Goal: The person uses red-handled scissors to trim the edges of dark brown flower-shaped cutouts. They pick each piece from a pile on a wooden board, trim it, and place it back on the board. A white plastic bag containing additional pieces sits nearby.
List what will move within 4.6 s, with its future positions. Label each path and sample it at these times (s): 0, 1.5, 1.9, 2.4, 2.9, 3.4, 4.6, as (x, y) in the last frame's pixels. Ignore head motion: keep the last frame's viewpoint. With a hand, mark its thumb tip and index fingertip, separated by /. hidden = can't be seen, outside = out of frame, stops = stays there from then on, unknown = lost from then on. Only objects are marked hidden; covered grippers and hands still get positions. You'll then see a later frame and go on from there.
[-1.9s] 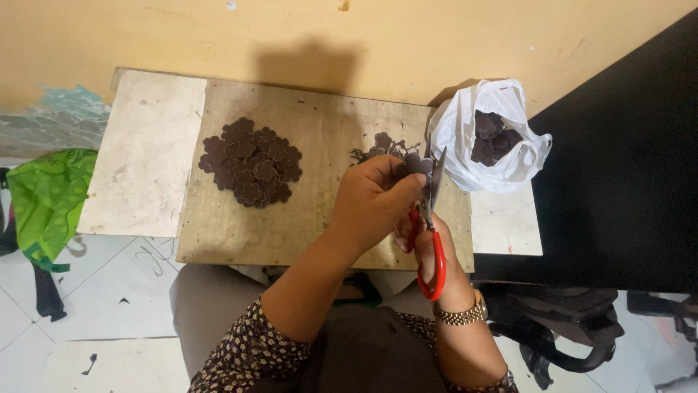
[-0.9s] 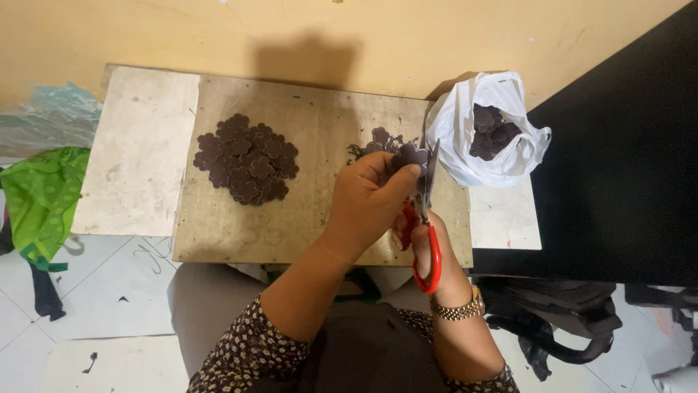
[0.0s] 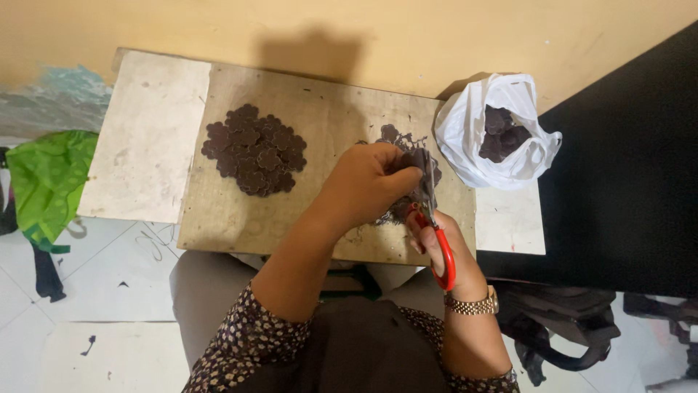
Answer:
red-handled scissors: (430, 213) (424, 211) (433, 209) (437, 213) (440, 213) (444, 214) (441, 207)
dark brown flower cutout: (414, 166) (414, 171) (429, 168) (427, 169) (434, 178) (443, 179) (435, 172)
left hand: (412, 174)/(404, 181) (412, 182)/(409, 184) (426, 178)/(424, 178) (426, 178)/(425, 175) (432, 188)/(432, 188) (438, 177)/(437, 175) (432, 173)/(424, 173)
right hand: (427, 231)/(418, 237) (426, 233)/(404, 232) (437, 235)/(408, 217) (440, 239)/(409, 228) (441, 232)/(410, 218) (451, 245)/(410, 224) (446, 224)/(415, 231)

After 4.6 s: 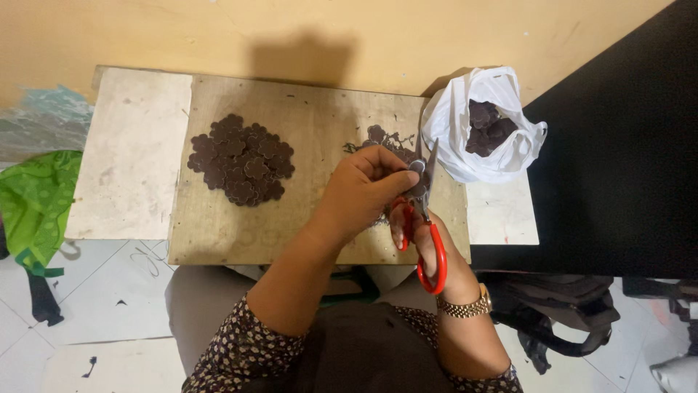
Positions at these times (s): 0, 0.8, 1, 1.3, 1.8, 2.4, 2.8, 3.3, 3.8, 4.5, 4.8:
red-handled scissors: (422, 210) (419, 206) (417, 207) (414, 208) (415, 210) (415, 210) (411, 211) (411, 213) (408, 211) (409, 228) (394, 229)
dark brown flower cutout: (414, 175) (409, 169) (403, 167) (399, 166) (401, 168) (400, 170) (391, 167) (390, 166) (382, 165) (415, 191) (407, 192)
left hand: (411, 175)/(404, 175) (406, 168)/(399, 167) (401, 166)/(395, 166) (397, 163)/(389, 164) (400, 166)/(390, 168) (399, 168)/(391, 169) (393, 167)/(384, 166) (393, 166)/(385, 163) (389, 169)/(385, 163) (389, 173)/(428, 182) (403, 196)/(414, 191)
right hand: (426, 227)/(399, 234) (415, 218)/(400, 227) (412, 219)/(401, 231) (410, 219)/(400, 232) (410, 225)/(396, 230) (411, 225)/(400, 234) (406, 223)/(399, 235) (402, 222)/(397, 234) (400, 221)/(398, 239) (391, 214)/(392, 198) (395, 216)/(398, 205)

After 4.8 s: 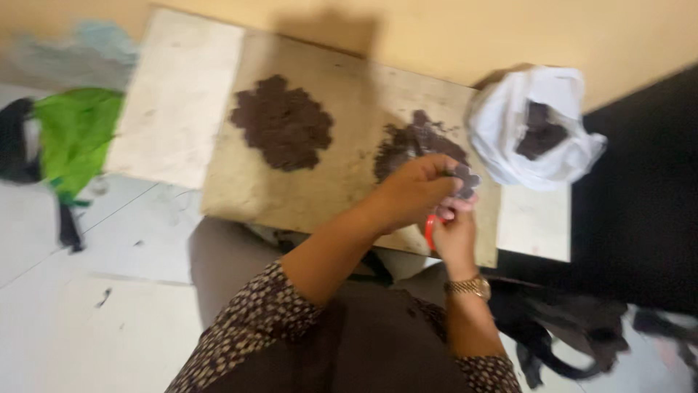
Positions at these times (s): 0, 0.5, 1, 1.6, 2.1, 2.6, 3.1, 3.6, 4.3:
red-handled scissors: (433, 218) (444, 193) (456, 181) (458, 164) (464, 162) stops
left hand: (459, 185)/(470, 182) (279, 118)/(254, 103) (321, 142)/(289, 109) (425, 164)/(422, 134) (438, 164)/(440, 144) (442, 159)/(440, 149) (436, 152)/(443, 136) (432, 150)/(436, 133) (435, 141)/(440, 127)
right hand: (436, 205)/(441, 194) (432, 208)/(452, 203) (445, 189)/(462, 188) (448, 170)/(465, 167) (455, 167)/(470, 163) stops

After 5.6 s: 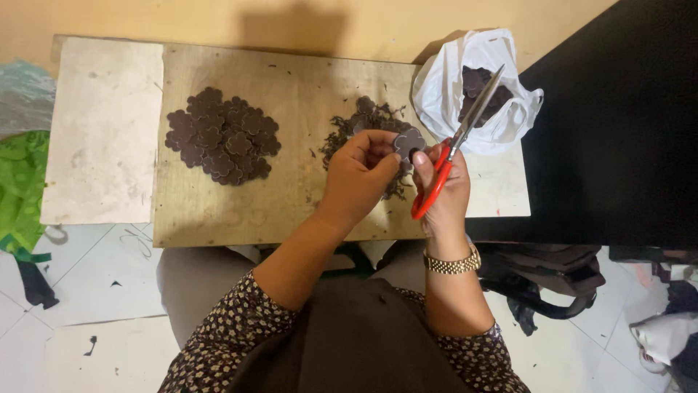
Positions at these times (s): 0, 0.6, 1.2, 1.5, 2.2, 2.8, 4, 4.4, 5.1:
red-handled scissors: (455, 145) (473, 148) (518, 170) (488, 161) (466, 163) (441, 168) (433, 170) (430, 167) (426, 170)
dark brown flower cutout: (409, 144) (416, 160) (430, 154) (406, 157) (441, 102) (446, 115) (441, 115) (435, 112) (421, 111)
left hand: (397, 157)/(397, 142) (396, 162)/(395, 158) (402, 160)/(394, 122) (408, 162)/(405, 147) (433, 109)/(443, 103) (440, 130)/(429, 130) (437, 131)/(428, 132) (431, 127)/(423, 132) (418, 126)/(407, 130)
right hand: (419, 153)/(430, 157) (444, 151)/(445, 159) (449, 159)/(472, 166) (439, 161)/(452, 167) (427, 173)/(434, 161) (427, 180)/(406, 169) (420, 172)/(399, 153) (424, 169)/(399, 154) (424, 179)/(401, 186)

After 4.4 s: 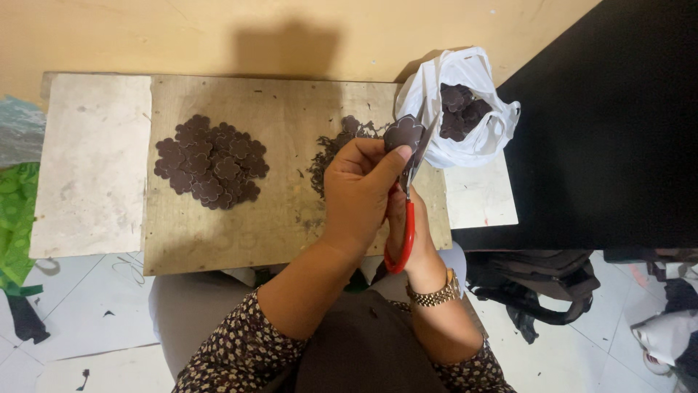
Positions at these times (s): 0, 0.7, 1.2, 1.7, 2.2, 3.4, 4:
dark brown flower cutout: (404, 136) (391, 136) (385, 140) (390, 147) (389, 146) (391, 154) (394, 155)
left hand: (401, 151)/(394, 155) (389, 150)/(379, 154) (381, 152)/(376, 153) (384, 157)/(378, 154) (382, 156)/(378, 152) (394, 164)/(384, 163) (397, 170)/(391, 167)
right hand: (399, 189)/(377, 175) (398, 200)/(380, 206) (388, 200)/(379, 211) (390, 206)/(373, 207) (390, 205)/(376, 208) (389, 202)/(366, 203) (392, 209)/(382, 205)

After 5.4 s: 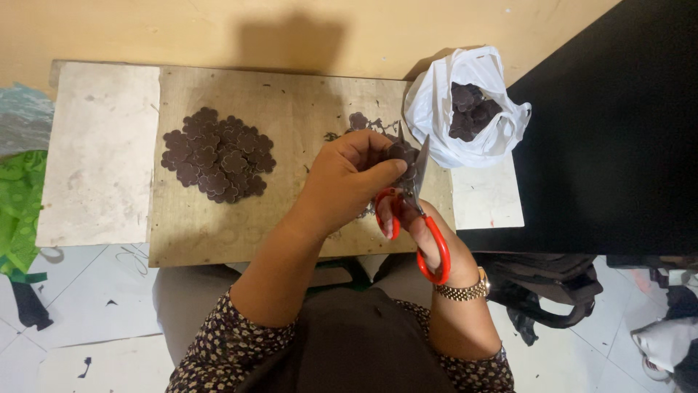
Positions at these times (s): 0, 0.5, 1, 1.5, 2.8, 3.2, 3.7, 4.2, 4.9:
left hand: (401, 164)/(400, 158) (397, 170)/(397, 166) (407, 178)/(404, 172) (409, 174)/(405, 175) (405, 164)/(405, 166) (405, 163)/(405, 165) (400, 157)/(400, 160) (398, 158)/(400, 161) (392, 161)/(390, 161)
right hand: (424, 224)/(390, 228) (417, 224)/(385, 222) (426, 239)/(382, 219) (421, 235)/(386, 209) (415, 214)/(389, 219) (411, 210)/(387, 212) (409, 212)/(381, 200) (409, 207)/(385, 207) (404, 217)/(393, 216)

